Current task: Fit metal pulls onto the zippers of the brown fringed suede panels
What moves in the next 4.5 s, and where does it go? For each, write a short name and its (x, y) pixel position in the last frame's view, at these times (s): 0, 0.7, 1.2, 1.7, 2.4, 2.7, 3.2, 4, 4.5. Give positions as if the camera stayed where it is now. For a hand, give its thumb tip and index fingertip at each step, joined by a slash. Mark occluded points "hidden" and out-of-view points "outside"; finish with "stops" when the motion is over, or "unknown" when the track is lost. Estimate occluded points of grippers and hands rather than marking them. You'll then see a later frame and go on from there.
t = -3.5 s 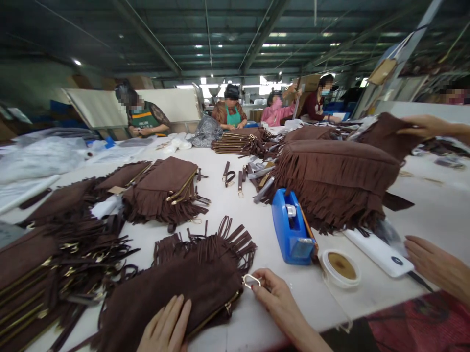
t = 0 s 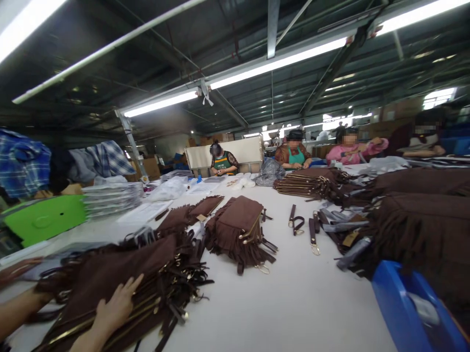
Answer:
brown fringed suede panel: (117, 274) (184, 247) (184, 247) (184, 247) hidden hidden hidden hidden hidden
brown fringed suede panel: (239, 215) (238, 217) (238, 212) (288, 310) (305, 337) (308, 343) stops
left hand: (118, 287)/(140, 274) (240, 233)/(243, 230) (241, 218)/(243, 222) outside outside outside outside outside outside

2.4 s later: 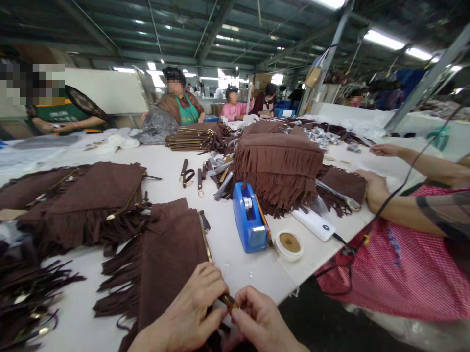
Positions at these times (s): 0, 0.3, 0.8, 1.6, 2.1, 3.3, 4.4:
left hand: (221, 303)/(225, 310) (231, 293)/(227, 311) (236, 290)/(234, 307) (241, 288)/(239, 303) (241, 291)/(239, 304) (231, 282)/(227, 294) (240, 299)/(234, 305)
right hand: (229, 312)/(235, 315) (242, 289)/(240, 294) (248, 281)/(248, 289) (249, 281)/(246, 291) (251, 280)/(248, 290) (246, 286)/(235, 281) (244, 284)/(236, 285)

